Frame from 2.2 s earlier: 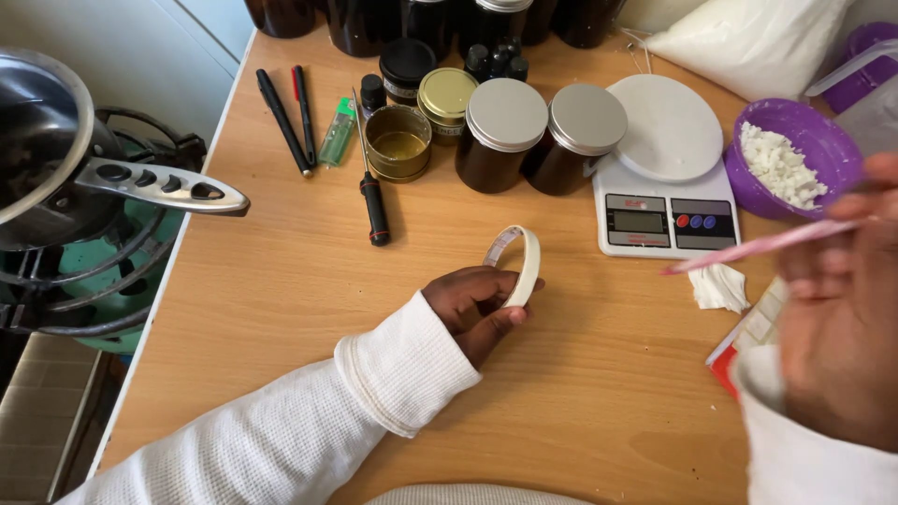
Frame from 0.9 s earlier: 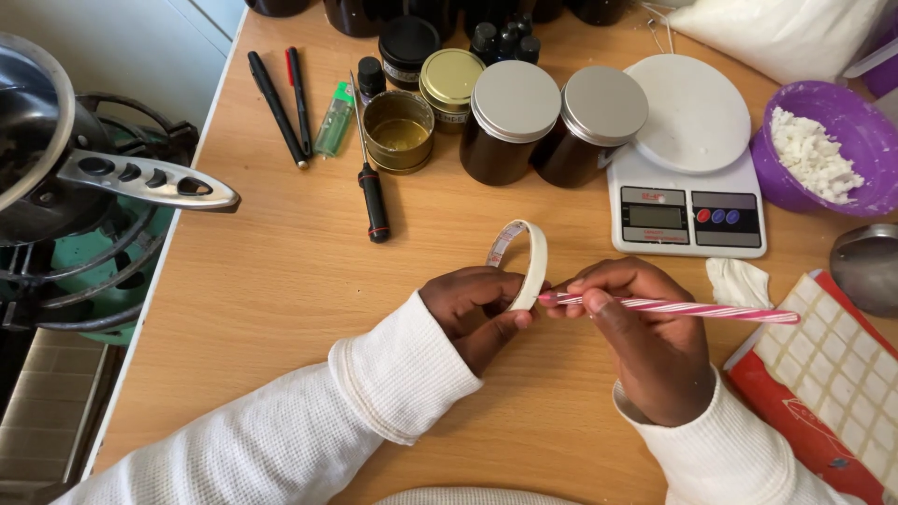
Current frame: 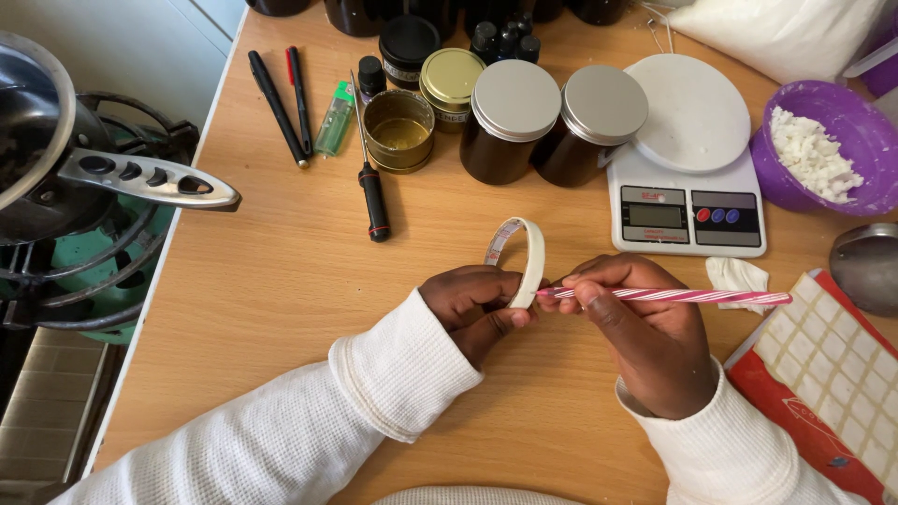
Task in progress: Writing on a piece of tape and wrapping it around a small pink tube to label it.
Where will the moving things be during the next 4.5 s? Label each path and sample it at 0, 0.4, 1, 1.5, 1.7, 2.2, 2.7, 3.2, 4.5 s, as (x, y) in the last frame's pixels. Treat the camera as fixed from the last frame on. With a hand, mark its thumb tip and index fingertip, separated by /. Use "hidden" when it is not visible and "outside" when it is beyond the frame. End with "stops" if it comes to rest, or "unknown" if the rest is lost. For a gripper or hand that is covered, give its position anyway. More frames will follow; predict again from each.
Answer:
roll of white tape: (516, 261) (518, 259) (520, 260) (520, 260) (520, 260) (521, 259) (523, 260) (521, 260) (515, 280)
left hand: (529, 311)/(542, 300) (529, 309)/(544, 299) (529, 310)/(542, 301) (530, 311)/(543, 300) (528, 311)/(542, 303) (527, 311)/(548, 287) (530, 311)/(545, 294) (528, 313)/(550, 291) (532, 325)/(534, 331)

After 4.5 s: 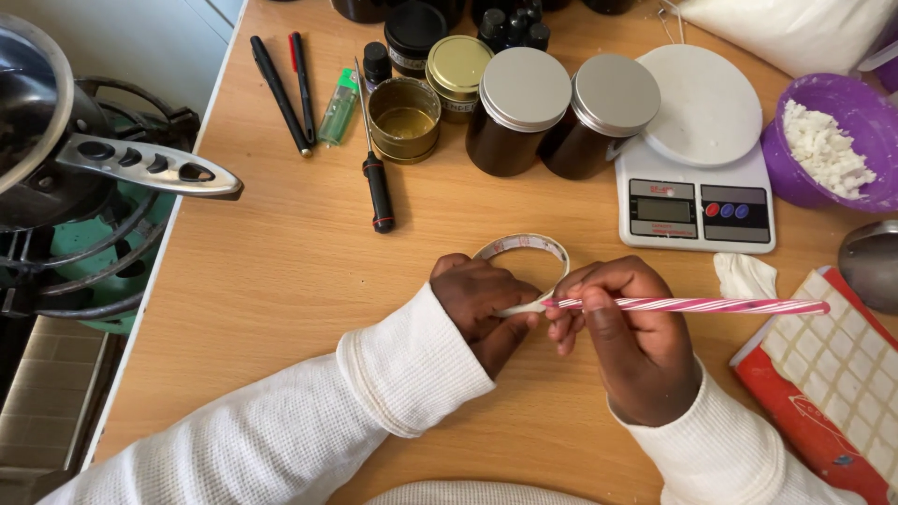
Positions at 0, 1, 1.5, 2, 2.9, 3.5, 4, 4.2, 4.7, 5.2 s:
pink and white striped pen: (685, 304) (673, 322) (674, 305) (676, 312) (669, 313) (685, 274) (601, 247) (586, 248) stops
left hand: (537, 318)/(539, 325) (533, 309)/(539, 322) (534, 312)/(540, 317) (534, 312)/(542, 314) (536, 310)/(548, 315) (538, 308)/(546, 302) (537, 305)/(549, 270) (537, 306)/(550, 278) (536, 312)/(547, 297) (536, 311)/(548, 290)
right hand: (594, 295)/(578, 299) (571, 306)/(561, 311) (571, 305)/(559, 305) (574, 301)/(562, 308) (569, 302)/(553, 294) (602, 277)/(584, 288) (602, 278)/(636, 298) (577, 291)/(579, 286) (562, 305)/(564, 308) (564, 299)/(563, 298)

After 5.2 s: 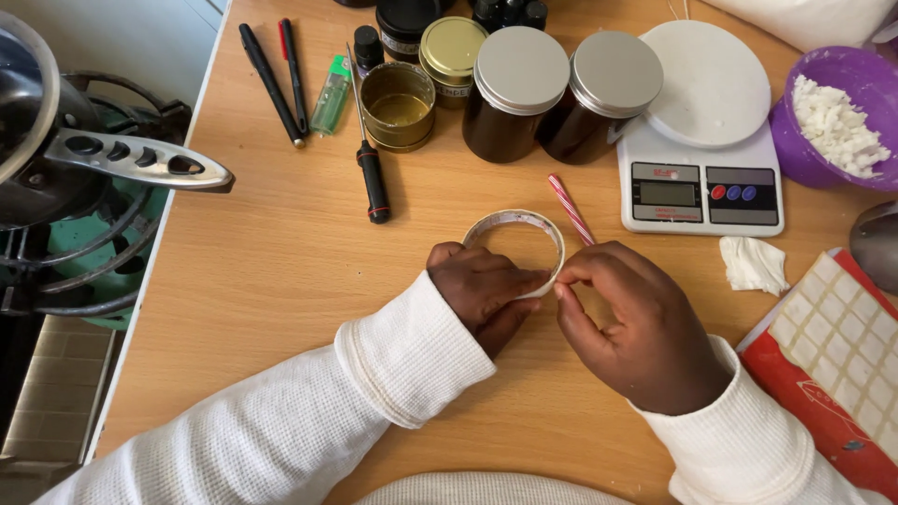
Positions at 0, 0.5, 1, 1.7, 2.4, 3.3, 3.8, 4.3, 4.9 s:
pink and white striped pen: (585, 234) (585, 234) (585, 234) (685, 240) (692, 263) (707, 263) (706, 264) (707, 263) (687, 241)
left hand: (537, 300)/(548, 277) (533, 299)/(545, 286) (543, 302)/(550, 278) (543, 297)/(548, 274) (538, 297)/(556, 280) (535, 297)/(554, 293) (540, 303)/(571, 296) (533, 304)/(561, 304) (535, 306)/(559, 306)
right hand: (565, 286)/(563, 286) (566, 285)/(561, 291) (555, 290)/(560, 291) (643, 244)/(650, 258) (628, 258)/(599, 248) (620, 272)/(594, 267) (607, 275)/(592, 276) (596, 276)/(577, 293) (594, 272)/(576, 283)

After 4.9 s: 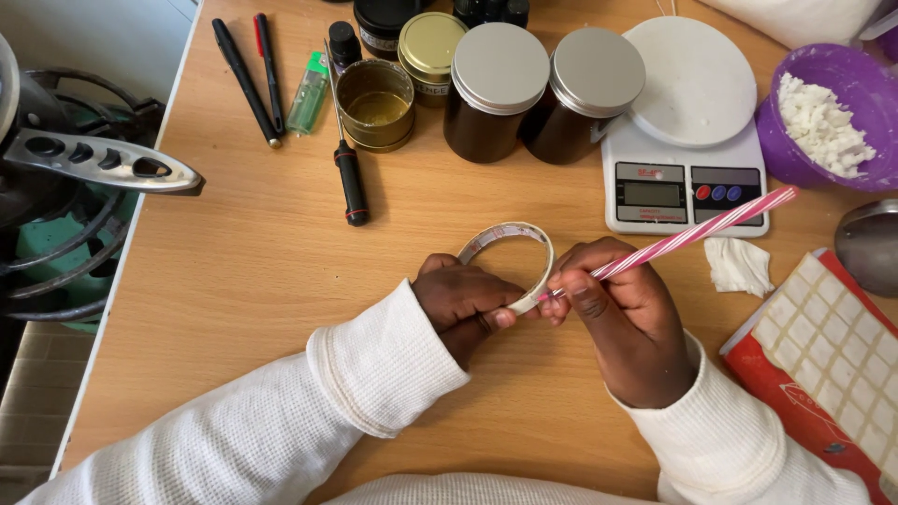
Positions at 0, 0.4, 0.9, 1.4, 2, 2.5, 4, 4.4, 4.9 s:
roll of white tape: (507, 268) (507, 268) (505, 266) (508, 263) (494, 247) (487, 249) (483, 260) (489, 269) (478, 257)
pink and white striped pen: (665, 247) (666, 250) (655, 249) (667, 252) (634, 196) (518, 266) stops
left hand: (514, 311)/(541, 310) (515, 311)/(541, 314) (514, 313)/(523, 319) (515, 304)/(544, 307) (507, 297)/(528, 291) (501, 302)/(522, 291) (501, 312)/(511, 300) (498, 322)/(524, 298) (499, 302)/(500, 301)
right hand: (573, 278)/(556, 288) (572, 279)/(555, 288) (561, 285)/(545, 288) (583, 276)/(565, 276) (586, 252)/(592, 277) (539, 293)/(542, 286) (542, 288)/(539, 282) (552, 303)/(552, 308) (540, 290)/(538, 277)

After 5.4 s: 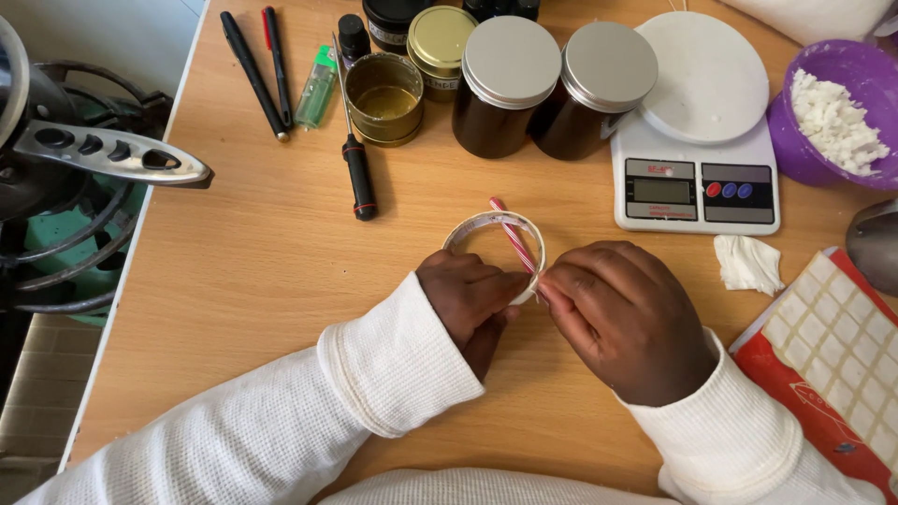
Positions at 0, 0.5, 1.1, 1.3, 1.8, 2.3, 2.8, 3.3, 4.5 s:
roll of white tape: (495, 258) (503, 269) (498, 262) (499, 262) (527, 271) (513, 264) stops
left hand: (503, 306)/(526, 294) (504, 315)/(513, 323) (512, 307)/(527, 294) (506, 308)/(510, 312) (515, 312)/(536, 314) (522, 306)/(536, 293) (517, 304)/(531, 299) (518, 310)/(527, 310) (521, 307)/(522, 310)
right hand: (549, 279)/(550, 278) (558, 291)/(560, 301) (546, 288)/(545, 284) (551, 291)/(545, 296) (567, 284)/(550, 245) (547, 296)/(544, 292) (557, 285)/(536, 294) (554, 283)/(535, 298) (549, 286)/(533, 291)

